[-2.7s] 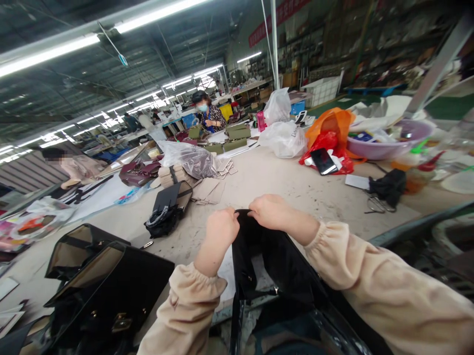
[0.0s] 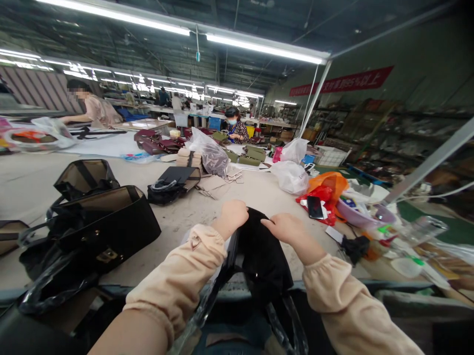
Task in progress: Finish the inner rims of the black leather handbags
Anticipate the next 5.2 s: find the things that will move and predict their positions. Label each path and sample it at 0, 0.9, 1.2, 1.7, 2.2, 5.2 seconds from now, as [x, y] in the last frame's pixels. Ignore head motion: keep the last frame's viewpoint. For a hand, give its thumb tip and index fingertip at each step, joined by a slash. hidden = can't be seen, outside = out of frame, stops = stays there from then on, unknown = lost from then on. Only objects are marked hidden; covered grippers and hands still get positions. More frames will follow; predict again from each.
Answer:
black leather handbag: [259, 254] [261, 257] [263, 254] [265, 256] [262, 254] [254, 241]
left hand: [247, 209]/[243, 211] [245, 247]/[230, 254] [240, 245]/[233, 255] [244, 244]/[230, 255] [248, 213]/[239, 218] [222, 284]/[227, 270]
right hand: [263, 221]/[272, 228] [286, 258]/[291, 271] [287, 257]/[293, 270] [276, 223]/[280, 230] [276, 224]/[277, 230] [274, 271]/[276, 253]

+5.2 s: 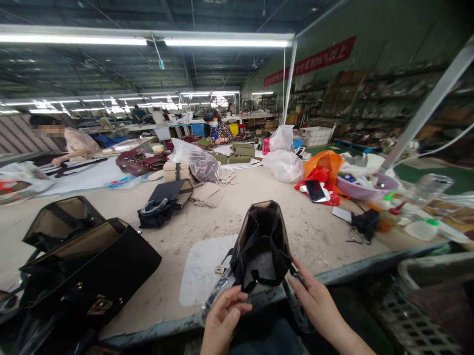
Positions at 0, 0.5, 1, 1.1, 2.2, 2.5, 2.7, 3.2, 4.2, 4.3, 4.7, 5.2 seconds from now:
black leather handbag: [261, 247] [269, 249] [255, 258] [256, 259] [254, 258] [255, 259] [255, 258] [254, 258] [259, 257] stops
left hand: [236, 308]/[239, 288] [237, 253]/[224, 236] [223, 256]/[223, 243] [228, 257]/[229, 242] [225, 248]/[227, 241] [227, 247]/[228, 241] [226, 246]/[227, 241] [226, 246]/[227, 242] [230, 241]/[232, 240] stops
right hand: [291, 275]/[288, 253] [319, 294]/[313, 268] [299, 284]/[292, 272] [267, 258]/[256, 244] [236, 237]/[243, 241] [237, 237]/[243, 241] [236, 236]/[243, 239] [235, 234]/[243, 238] [240, 236]/[245, 237] [244, 236]/[248, 236] [244, 228]/[250, 230] [243, 227]/[250, 230]

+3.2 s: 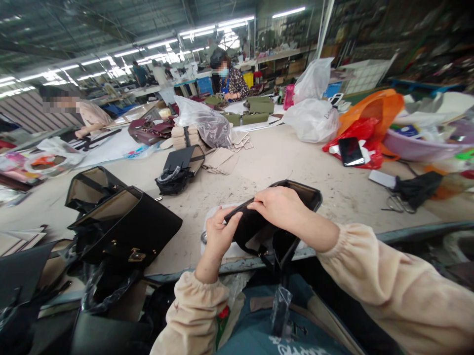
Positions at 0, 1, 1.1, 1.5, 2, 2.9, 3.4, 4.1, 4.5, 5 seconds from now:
left hand: [239, 214]/[240, 210] [244, 209]/[246, 208] [243, 209]/[246, 208] [244, 209]/[245, 210] [245, 209]/[246, 211] [248, 202]/[245, 211] [249, 203]/[246, 213] [251, 204]/[246, 214] [251, 205]/[245, 215] [267, 192]/[258, 197]
right hand: [249, 202]/[259, 206] [255, 204]/[261, 206] [259, 204]/[264, 204] [260, 196]/[267, 198] [259, 195]/[267, 198] [272, 201]/[278, 201] [271, 189]/[277, 190] [270, 188]/[276, 189] [270, 188]/[273, 189] [278, 191]/[279, 182]

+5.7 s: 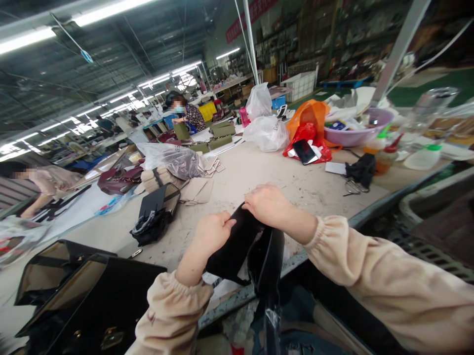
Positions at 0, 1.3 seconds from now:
left hand: [233, 221]/[229, 229] [243, 209]/[237, 213]
right hand: [244, 207]/[252, 206] [252, 198]/[248, 187]

